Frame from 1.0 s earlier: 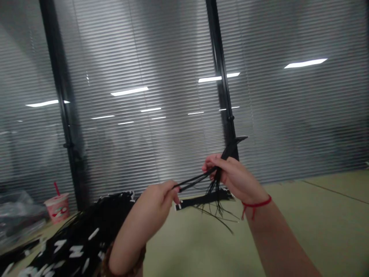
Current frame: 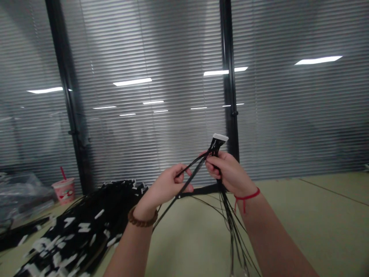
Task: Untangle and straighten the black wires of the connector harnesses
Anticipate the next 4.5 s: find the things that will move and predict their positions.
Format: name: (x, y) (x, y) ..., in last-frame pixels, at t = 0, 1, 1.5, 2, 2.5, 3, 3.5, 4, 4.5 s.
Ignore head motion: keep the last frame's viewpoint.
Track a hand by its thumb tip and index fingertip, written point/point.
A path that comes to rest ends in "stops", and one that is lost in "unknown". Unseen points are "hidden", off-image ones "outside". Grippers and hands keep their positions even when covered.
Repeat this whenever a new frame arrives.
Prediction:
black wire harness with white connectors: (214, 160) (205, 167) (201, 174) (199, 172) (202, 175) (193, 182) (195, 183) (198, 181) (192, 184)
left hand: (197, 184)/(192, 176) (182, 192)/(193, 177) (189, 169)/(195, 173) (183, 165)/(184, 148) (176, 160)/(163, 143) (192, 168)/(188, 172) (183, 163)/(179, 164) (188, 168)/(188, 167) (189, 169)/(191, 176)
right hand: (202, 155)/(200, 159) (201, 156)/(200, 156) (199, 161)/(197, 156) (198, 158)/(198, 158) (195, 161)/(199, 165) (188, 167)/(189, 167) (185, 168)/(184, 170) (190, 166)/(188, 167) (187, 171)/(187, 171)

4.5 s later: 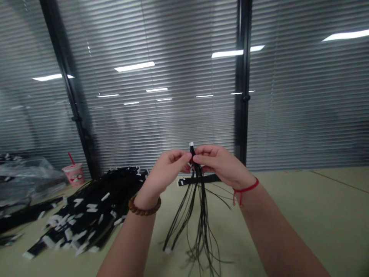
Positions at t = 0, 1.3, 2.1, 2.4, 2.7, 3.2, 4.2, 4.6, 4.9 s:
black wire harness with white connectors: (195, 171) (191, 169) (192, 166) (194, 164) (193, 161) (201, 157) (175, 156) (158, 153) (172, 147)
left hand: (193, 155)/(195, 162) (187, 157)/(189, 160) (190, 159)/(189, 164) (196, 169)/(194, 172) (191, 162)/(193, 165) (189, 162)/(189, 165) (173, 141)/(173, 144) unknown
right hand: (191, 157)/(190, 158) (192, 160)/(193, 158) (195, 157)/(200, 165) (192, 164)/(194, 167) (190, 171)/(188, 164) (197, 156)/(195, 162) (175, 171)/(169, 162) (194, 175)/(192, 175) (245, 147)/(234, 144)

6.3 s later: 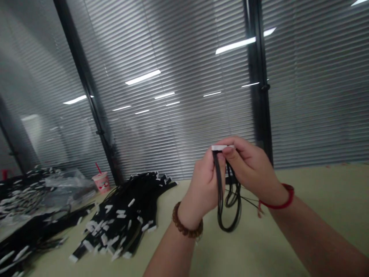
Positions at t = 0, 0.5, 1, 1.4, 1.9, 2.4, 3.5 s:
black wire harness with white connectors: (221, 178) (218, 175) (240, 147) (228, 155) (230, 157) (236, 161) (220, 200)
left hand: (224, 155)/(230, 158) (215, 155)/(218, 164) (203, 172)/(201, 173) (201, 174)/(200, 174) (198, 171)/(197, 171) (193, 162)/(192, 159) (216, 163)/(217, 169)
right hand: (221, 149)/(215, 149) (218, 147)/(219, 150) (264, 119)/(262, 126) (244, 133)/(243, 137) (247, 135)/(248, 139) (259, 127)/(256, 133) (208, 159)/(209, 167)

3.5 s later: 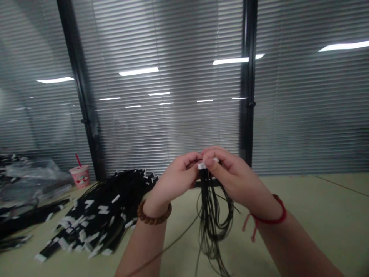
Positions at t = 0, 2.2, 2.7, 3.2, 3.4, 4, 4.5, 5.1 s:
black wire harness with white connectors: (209, 196) (215, 265) (207, 257) (208, 261) (209, 266) (210, 275) (208, 259) (206, 258)
right hand: (204, 159)/(202, 167) (195, 225)/(204, 237) unknown

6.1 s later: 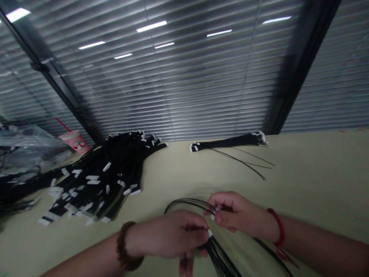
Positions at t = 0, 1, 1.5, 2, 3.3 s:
black wire harness with white connectors: (216, 246) (209, 251) (207, 225) (211, 260) (201, 234)
left hand: (215, 237)/(210, 249) (208, 226)/(208, 226) (184, 202)/(186, 191) (188, 229)/(195, 215) (186, 213)/(191, 203)
right hand: (211, 220)/(212, 219) (205, 237)/(204, 221) outside/(269, 254) (222, 249)/(217, 266) unknown

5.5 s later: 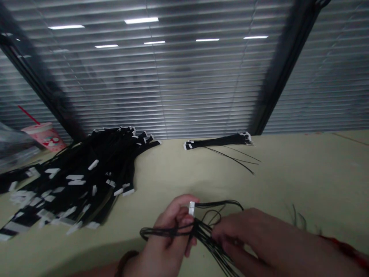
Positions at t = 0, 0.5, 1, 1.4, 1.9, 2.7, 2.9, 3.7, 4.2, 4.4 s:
black wire harness with white connectors: (205, 233) (203, 231) (206, 227) (203, 225) (202, 235) (208, 229) (208, 232) (207, 242) (209, 249) (209, 246)
left hand: (192, 213)/(196, 203) (193, 209)/(195, 201) (193, 201)/(192, 195) (190, 204)/(192, 197) (195, 217)/(201, 209) (193, 210)/(197, 202) (194, 212)/(198, 203) (196, 226)/(206, 216) (201, 236)/(211, 225) (199, 227)/(209, 219)
right hand: (234, 244)/(224, 258) (229, 244)/(222, 255) (252, 233)/(245, 248) (232, 232)/(221, 242) (213, 234)/(218, 253) unknown

